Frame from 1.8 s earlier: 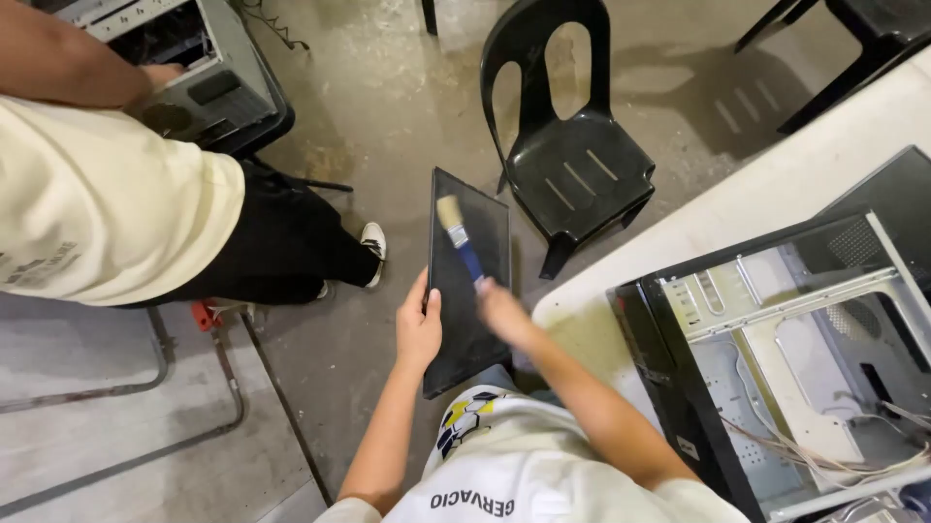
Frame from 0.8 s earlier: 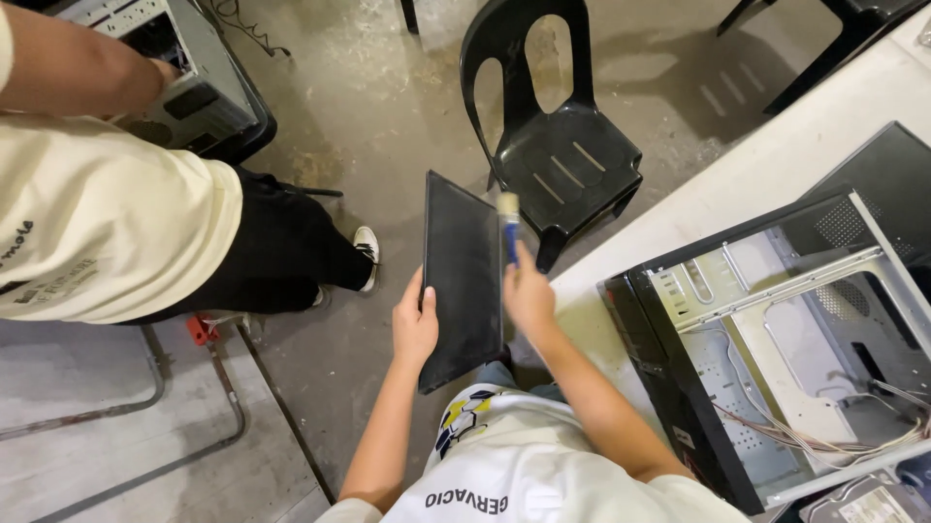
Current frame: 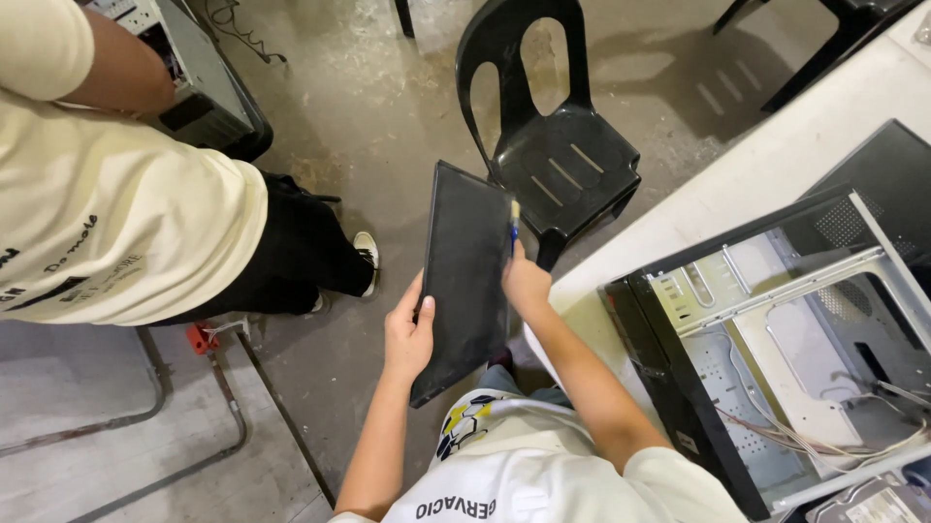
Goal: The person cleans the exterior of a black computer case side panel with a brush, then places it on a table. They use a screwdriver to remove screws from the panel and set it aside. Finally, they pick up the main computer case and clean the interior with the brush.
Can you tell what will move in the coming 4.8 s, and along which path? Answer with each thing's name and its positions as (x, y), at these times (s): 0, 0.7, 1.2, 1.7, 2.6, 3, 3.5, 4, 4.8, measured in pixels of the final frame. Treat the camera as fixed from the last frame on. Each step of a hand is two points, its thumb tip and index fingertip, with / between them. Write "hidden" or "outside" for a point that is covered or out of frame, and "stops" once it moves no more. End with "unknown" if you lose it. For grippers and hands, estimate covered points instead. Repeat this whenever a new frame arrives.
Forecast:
black computer case side panel: (465, 279) (474, 281) (471, 266) (464, 258) (479, 265) (485, 259) (492, 250) (481, 238) (473, 224)
blue-handled paintbrush: (515, 237) (522, 241) (519, 193) hidden hidden hidden (535, 219) (535, 235) (535, 264)
left hand: (424, 294)/(424, 263) (428, 299)/(429, 268) (426, 293)/(425, 263) (424, 292)/(419, 261) (439, 293)/(440, 263) (443, 292)/(442, 260) (446, 286)/(445, 256) (432, 285)/(430, 252) (425, 268)/(419, 236)
right hand: (509, 260)/(516, 241) (517, 261)/(522, 241) (523, 211)/(527, 200) (506, 304)/(510, 300) (515, 263)/(519, 270) (524, 249)/(526, 255) (530, 248)/(530, 243) (521, 294)/(529, 298) (541, 284)/(543, 270)

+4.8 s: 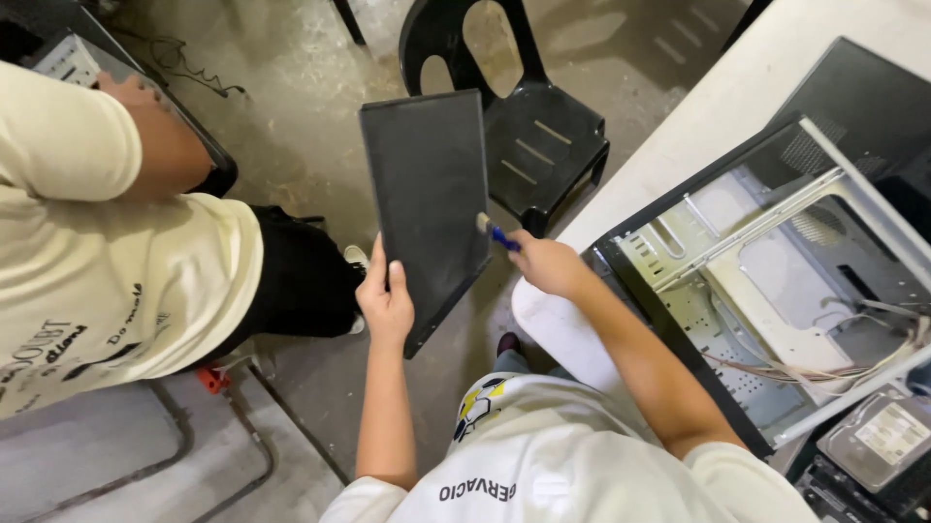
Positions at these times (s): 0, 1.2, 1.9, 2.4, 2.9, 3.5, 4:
black computer case side panel: (429, 211) (426, 200) (437, 187) (407, 182) (410, 179) (439, 200) (428, 203)
blue-handled paintbrush: (505, 240) (488, 245) (524, 259) (482, 260) (511, 237) (478, 220) (505, 203)
left hand: (391, 262)/(378, 232) (384, 250)/(371, 222) (391, 234)/(378, 205) (373, 231)/(358, 203) (367, 229)/(350, 202) (375, 242)/(362, 216) (382, 249)/(366, 221)
right hand: (514, 258)/(514, 244) (502, 274)/(508, 269) (592, 223)/(561, 232) (513, 263)/(505, 273) (536, 237)/(526, 241) (487, 270)/(486, 233) (512, 225)/(514, 208)

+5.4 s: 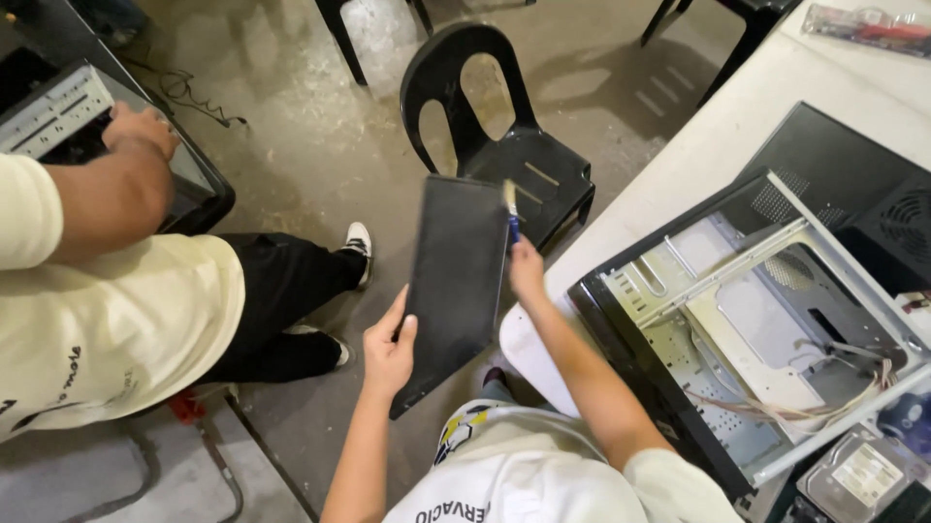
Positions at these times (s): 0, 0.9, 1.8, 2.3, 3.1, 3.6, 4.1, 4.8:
black computer case side panel: (452, 286) (452, 283) (446, 274) (440, 252) (440, 261) (449, 256) stops
blue-handled paintbrush: (514, 227) (508, 238) (494, 223) (429, 251) (478, 183) (488, 192) (494, 208) (507, 229)
left hand: (407, 314)/(407, 284) (406, 301)/(405, 273) (400, 290)/(400, 260) (383, 263)/(382, 234) (408, 257)/(411, 228) (428, 255)/(431, 224) (432, 259)/(436, 225) (427, 269)/(432, 234)
right hand: (515, 243)/(513, 233) (511, 250)/(506, 241) (504, 244)/(499, 233) (450, 280)/(438, 250) (487, 218)/(484, 184) (493, 225)/(492, 203) (501, 240)/(497, 218) (512, 243)/(510, 236)

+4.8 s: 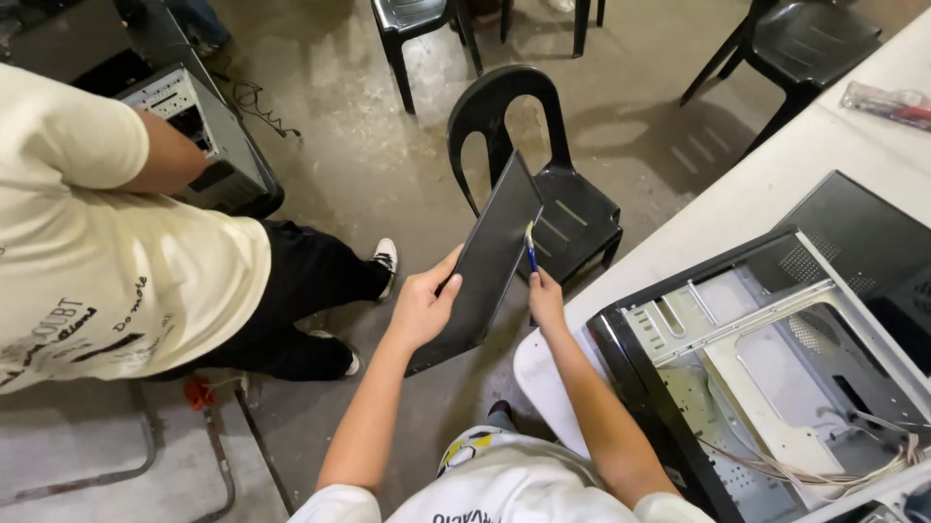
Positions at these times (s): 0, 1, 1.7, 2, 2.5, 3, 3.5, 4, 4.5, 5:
black computer case side panel: (483, 266) (476, 266) (478, 270) (479, 261) (482, 257) (478, 245) (469, 257) (468, 253) (486, 239) (481, 240)
blue-handled paintbrush: (532, 256) (518, 228) (532, 241) (529, 230) (536, 279) (513, 266) (529, 262) (529, 244) (467, 339) (480, 339)
left hand: (455, 276)/(464, 245) (437, 284)/(443, 251) (444, 293)/(449, 261) (439, 287)/(443, 254) (435, 286)/(438, 256) (428, 277)/(427, 248) (423, 285)/(422, 256) (415, 279)/(413, 251) (435, 255)/(432, 229) (449, 266)/(451, 239)
right hand: (535, 269)/(534, 263) (526, 257)/(522, 239) (539, 265)/(521, 263) (540, 256)/(526, 249) (547, 298)/(529, 299) (520, 295)/(503, 295) (545, 282)/(543, 274) (547, 263)/(540, 254) (492, 345)/(482, 337) (508, 340)/(504, 336)

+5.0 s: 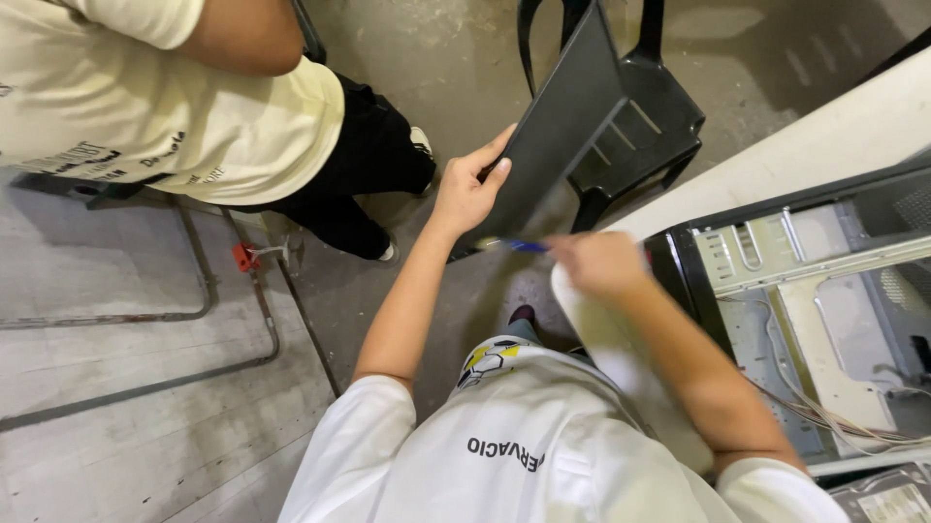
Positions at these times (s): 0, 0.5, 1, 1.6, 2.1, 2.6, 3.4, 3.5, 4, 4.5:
black computer case side panel: (550, 131) (514, 123) (592, 33) outside (870, 458) (870, 366) (914, 406) outside outside (894, 352)
blue-handled paintbrush: (524, 245) (574, 285) (624, 330) stops
left hand: (507, 159)/(515, 126) (439, 148)/(445, 110) (496, 127)/(502, 82) (749, 404)/(801, 420) (761, 304)/(793, 259) (720, 247)/(734, 243) (764, 323)/(765, 295) (780, 341)/(780, 307) (717, 379)/(738, 361) (688, 252)/(695, 237)
right hand: (556, 251)/(552, 246) (592, 305)/(589, 295) (621, 357)/(638, 336) (800, 408)/(869, 415) outside outside outside outside outside (895, 465)/(927, 466)

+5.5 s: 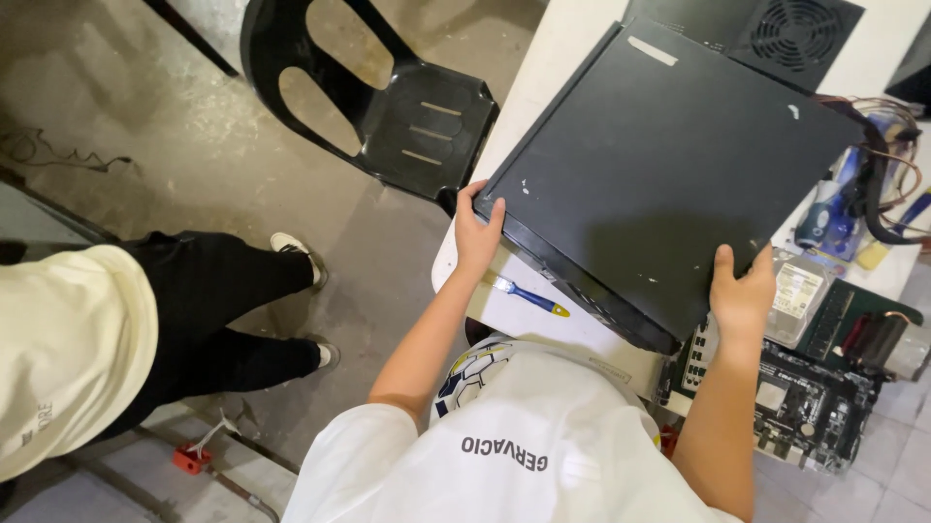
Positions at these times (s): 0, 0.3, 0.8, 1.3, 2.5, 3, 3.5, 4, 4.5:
black computer case side panel: (669, 174) (664, 176) (656, 177) (659, 179) (827, 259) (887, 242) (828, 257) (831, 260) (775, 229)
open computer case: (655, 186) (655, 186) (655, 186) (662, 190) (578, 195) (592, 182) (592, 182) (580, 188) (581, 179)
left hand: (498, 200)/(484, 181) (505, 198)/(484, 180) (502, 201)/(490, 178) (512, 196)/(508, 180) (442, 140)/(443, 106) (746, 295)/(782, 298) (531, 193)/(493, 149) (496, 228)/(442, 193) (495, 204)/(453, 160)
right hand: (730, 246)/(750, 229) (718, 244)/(758, 237) (716, 259)/(754, 249) (743, 249)/(760, 248) outside outside (922, 347)/outside (926, 355)/outside (897, 288)/(924, 258)

